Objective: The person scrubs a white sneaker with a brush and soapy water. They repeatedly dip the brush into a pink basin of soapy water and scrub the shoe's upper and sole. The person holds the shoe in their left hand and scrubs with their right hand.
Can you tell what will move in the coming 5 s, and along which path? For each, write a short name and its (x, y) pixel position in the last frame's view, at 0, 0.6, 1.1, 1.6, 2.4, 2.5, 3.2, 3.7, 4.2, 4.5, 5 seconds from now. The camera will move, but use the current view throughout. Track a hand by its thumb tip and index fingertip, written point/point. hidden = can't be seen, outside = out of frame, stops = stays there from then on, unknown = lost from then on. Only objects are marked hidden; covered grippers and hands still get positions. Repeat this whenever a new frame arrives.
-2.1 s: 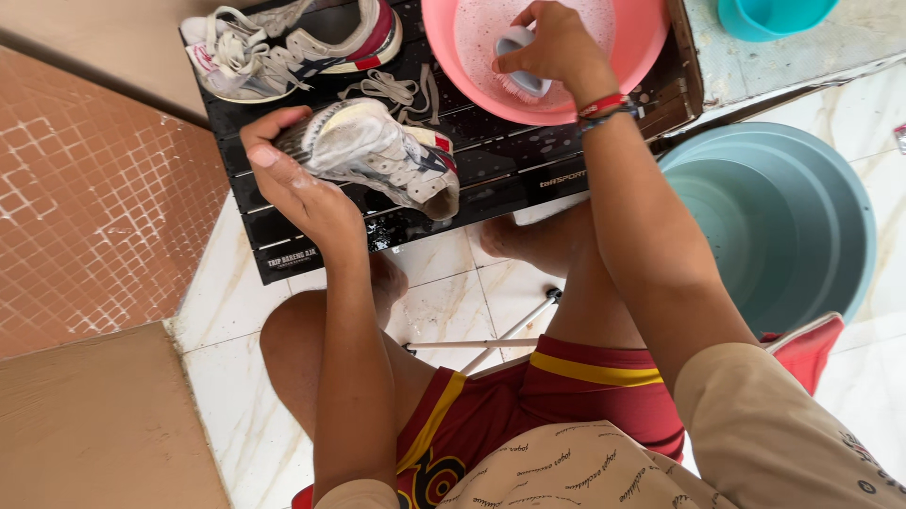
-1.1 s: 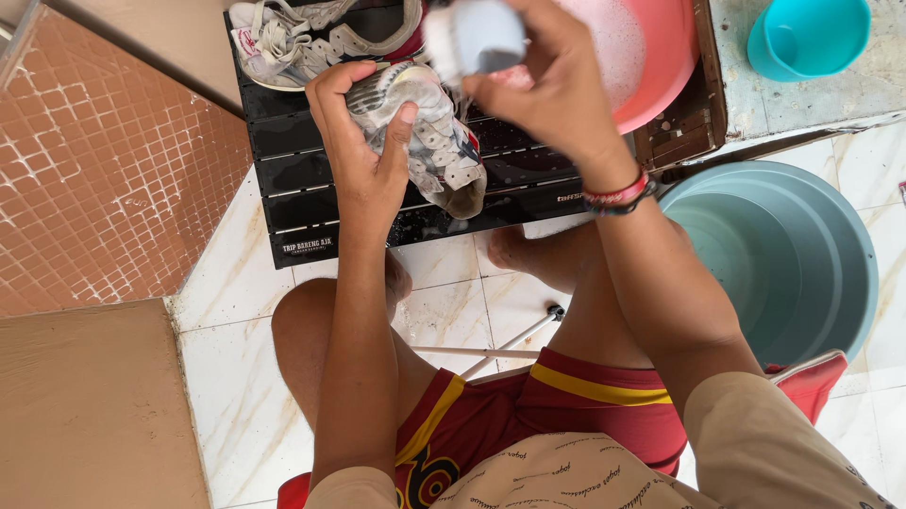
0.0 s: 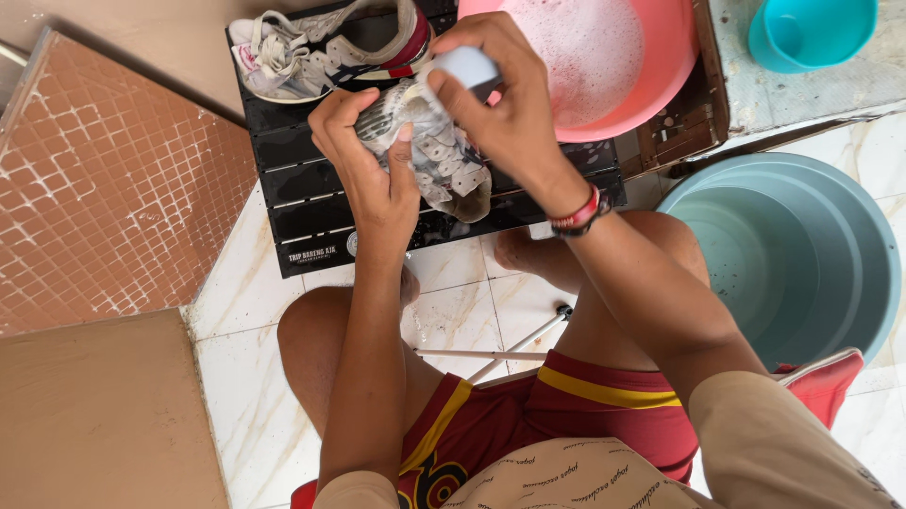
light blue scrub brush: (462, 72) (449, 75) (455, 69) (425, 99) (430, 92) (452, 68) (433, 92) (453, 66) (442, 76) (454, 63) (426, 98)
left hand: (402, 129)/(376, 96) (393, 126)/(367, 94) (387, 124)/(363, 91) (385, 128)/(361, 93) (384, 134)/(361, 96) (385, 126)/(360, 94) (385, 137)/(362, 98) (387, 131)/(363, 97) (383, 129)/(360, 95) (389, 128)/(365, 96) (381, 133)/(360, 96)
right hand: (422, 83)/(426, 61) (421, 78)/(425, 53) (420, 75)/(424, 51) (395, 93)/(401, 61) (397, 93)/(401, 64) (419, 73)/(421, 52) (404, 91)/(406, 63) (420, 70)/(425, 48) (405, 87)/(410, 58) (420, 69)/(425, 46) (390, 108)/(401, 77)

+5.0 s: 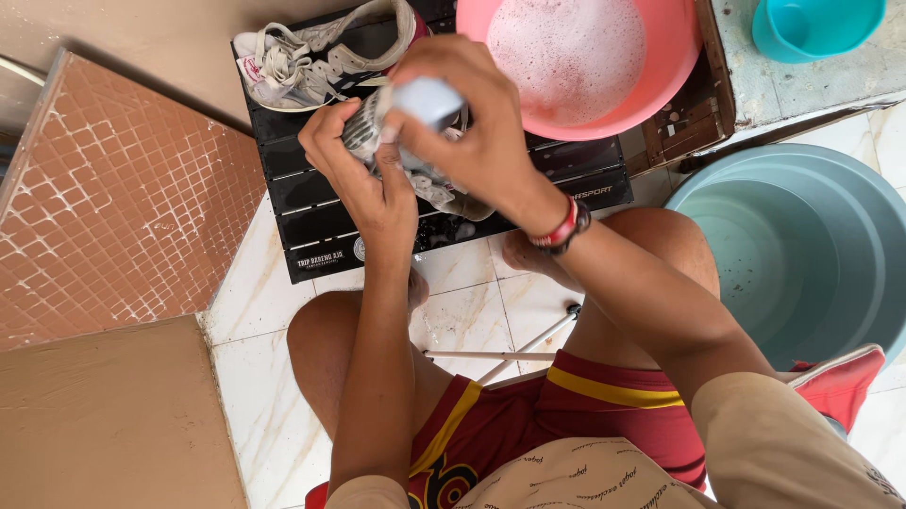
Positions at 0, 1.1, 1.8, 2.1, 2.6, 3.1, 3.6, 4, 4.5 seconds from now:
white sneaker without laces: (413, 161) (422, 151) (426, 155) (433, 156) (426, 155) (423, 153) (421, 154) (415, 171) (438, 156)
light blue scrub brush: (423, 103) (446, 79) (441, 75) (414, 130) (441, 81) (438, 75) (411, 116) (411, 107) (407, 134)
right hand: (388, 114)/(397, 84) (408, 88)/(413, 62) (406, 87)/(414, 62) (380, 133)/(387, 100) (401, 99)/(411, 70) (400, 88)/(407, 58) (383, 124)/(388, 90) (380, 109)/(389, 79) (376, 141)/(386, 103)

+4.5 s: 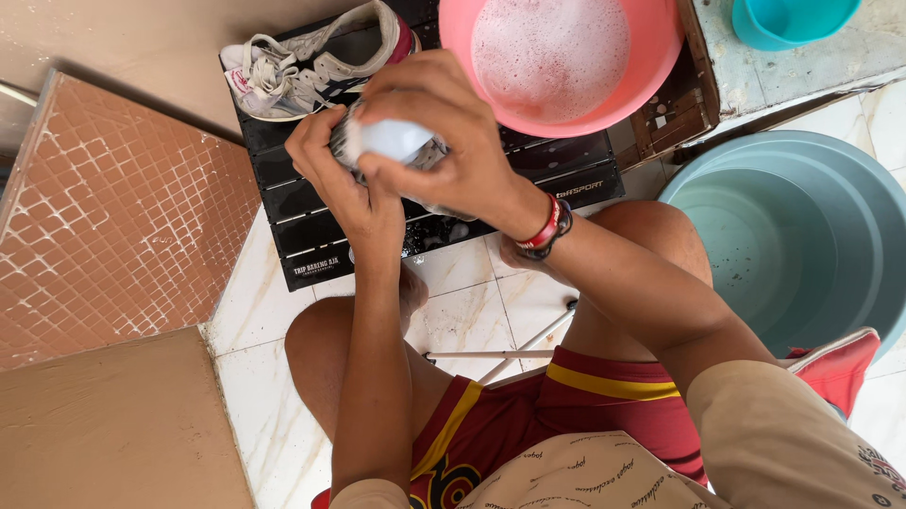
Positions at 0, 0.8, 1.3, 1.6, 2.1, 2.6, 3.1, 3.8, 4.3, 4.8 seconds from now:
white sneaker without laces: (422, 160) (423, 163) (408, 162) (419, 158) (413, 160) (413, 156) (408, 171) (417, 157) (406, 161) (404, 168)
light blue scrub brush: (388, 140) (388, 144) (415, 91) (389, 131) (422, 80) (428, 67) (400, 105) (432, 69) (412, 92) (402, 104)
left hand: (363, 159)/(342, 112) (364, 149)/(347, 113) (367, 145)/(346, 115) (368, 155)/(347, 114) (372, 146)/(349, 113) (374, 145)/(353, 113) (371, 147)/(348, 114) (374, 143)/(352, 113) (368, 145)/(348, 114) (372, 151)/(348, 118)
right hand: (358, 148)/(365, 111) (359, 148)/(368, 112) (381, 113)/(391, 77) (359, 149)/(373, 103) (389, 99)/(400, 64) (388, 87)/(403, 52) (365, 125)/(381, 83) (395, 75)/(411, 48) (381, 103)/(392, 68) (379, 111)/(390, 73)

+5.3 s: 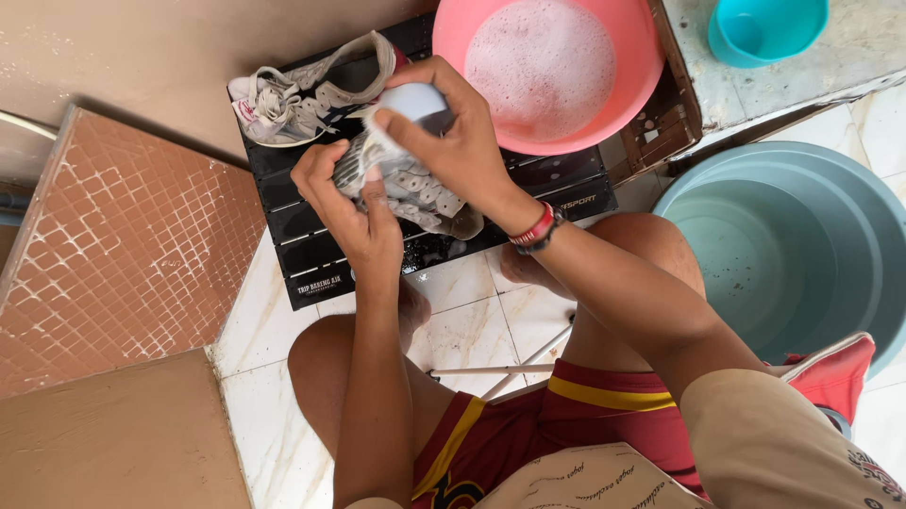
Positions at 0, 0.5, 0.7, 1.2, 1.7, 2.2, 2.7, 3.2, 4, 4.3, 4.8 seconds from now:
white sneaker without laces: (408, 184) (411, 180) (410, 197) (413, 192) (410, 179) (405, 184) (416, 187) (397, 197) (399, 192) (417, 190) (398, 200)
light blue scrub brush: (409, 109) (423, 101) (398, 130) (404, 124) (425, 109) (416, 119) (381, 171) (396, 150) (400, 140) (380, 180) (393, 150)
left hand: (369, 172)/(347, 146) (376, 173)/(352, 146) (382, 178)/(355, 149) (380, 176)/(355, 149) (372, 173)/(347, 147) (365, 173)/(341, 147) (361, 182)/(342, 148) stops
right hand: (382, 114)/(392, 89) (392, 111)/(403, 87) (365, 148)/(377, 113) (372, 138)/(383, 100) (391, 112)/(404, 87) (377, 140)/(394, 108) (352, 180)/(366, 146) (365, 163)/(376, 134) (369, 156)/(379, 129) (353, 197)/(358, 163) (361, 164)/(372, 132)

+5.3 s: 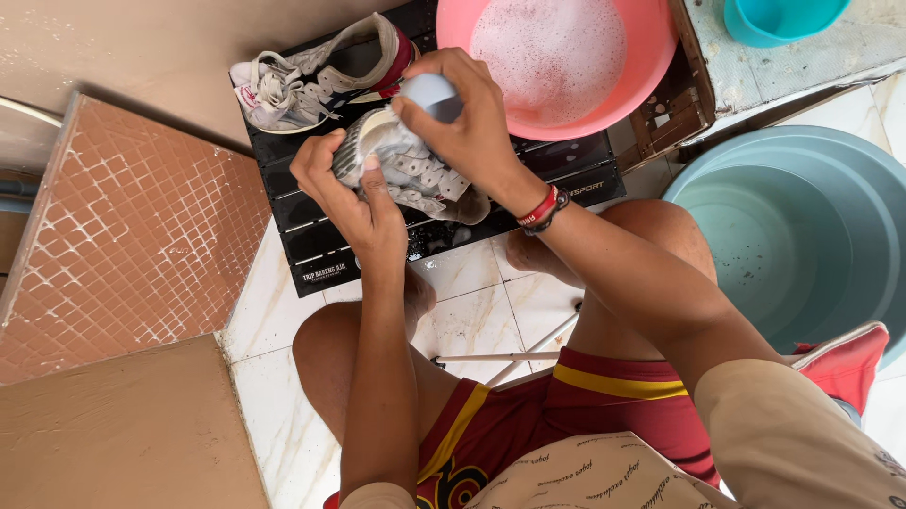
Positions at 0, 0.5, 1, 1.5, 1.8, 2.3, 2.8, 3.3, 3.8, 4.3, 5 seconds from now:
white sneaker without laces: (411, 168) (403, 173) (417, 162) (417, 161) (405, 168) (416, 161) (416, 160) (404, 169) (404, 167) (399, 165) (389, 160)
light blue scrub brush: (426, 96) (415, 106) (393, 132) (394, 133) (415, 105) (393, 132) (389, 134) (415, 102) (422, 94) (445, 71) (501, 72)
left hand: (362, 160)/(340, 133) (360, 160)/(338, 135) (364, 165)/(341, 136) (364, 158)/(341, 133) (360, 159)/(338, 134) (365, 174)/(338, 134) (361, 167)/(338, 134) (361, 159)/(337, 133) (356, 156)/(333, 134) (350, 153)/(322, 131) (303, 148)/(295, 106)
right hand: (390, 107)/(401, 84) (379, 118)/(393, 91) (366, 144)/(376, 109) (367, 149)/(382, 107) (380, 122)/(401, 89) (366, 145)/(388, 116) (363, 148)/(379, 114) (381, 117)/(401, 96) (391, 103)/(408, 89) (418, 77)/(444, 64) (478, 60)/(511, 74)

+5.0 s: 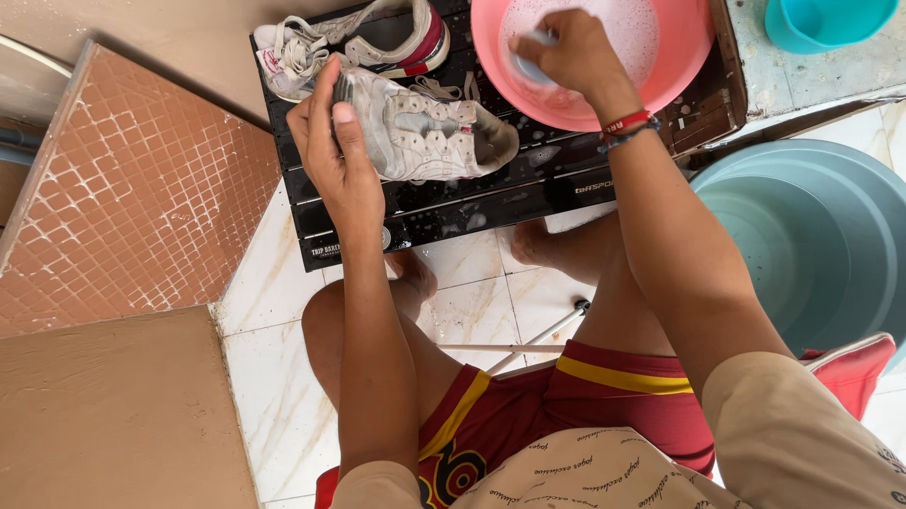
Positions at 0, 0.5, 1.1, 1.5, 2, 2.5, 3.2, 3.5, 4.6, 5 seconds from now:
white sneaker without laces: (422, 130) (419, 144) (427, 137) (431, 130) (429, 133) (413, 117) (429, 112) (424, 112) (443, 127) (437, 129)
light blue scrub brush: (532, 57) (431, 107) (444, 90) (451, 80) (454, 88) (441, 123) (416, 181) (431, 119) (459, 81) (456, 84)
left hand: (338, 109)/(332, 65) (364, 107)/(365, 62) (367, 102)/(379, 56) (369, 105)/(391, 62) (373, 100)/(393, 57) (368, 101)/(388, 57) (368, 96)/(385, 52) (385, 91)/(400, 45) (382, 99)/(399, 53) (368, 96)/(377, 45)
right hand: (510, 43)/(542, 59) (422, 130)/(436, 114) (425, 132)/(445, 124) (430, 118)/(452, 114) (433, 122)/(456, 118) (427, 165)/(442, 159) (412, 194)/(428, 194) (421, 141)/(443, 134) (445, 114)/(458, 115) (432, 113)/(460, 115)

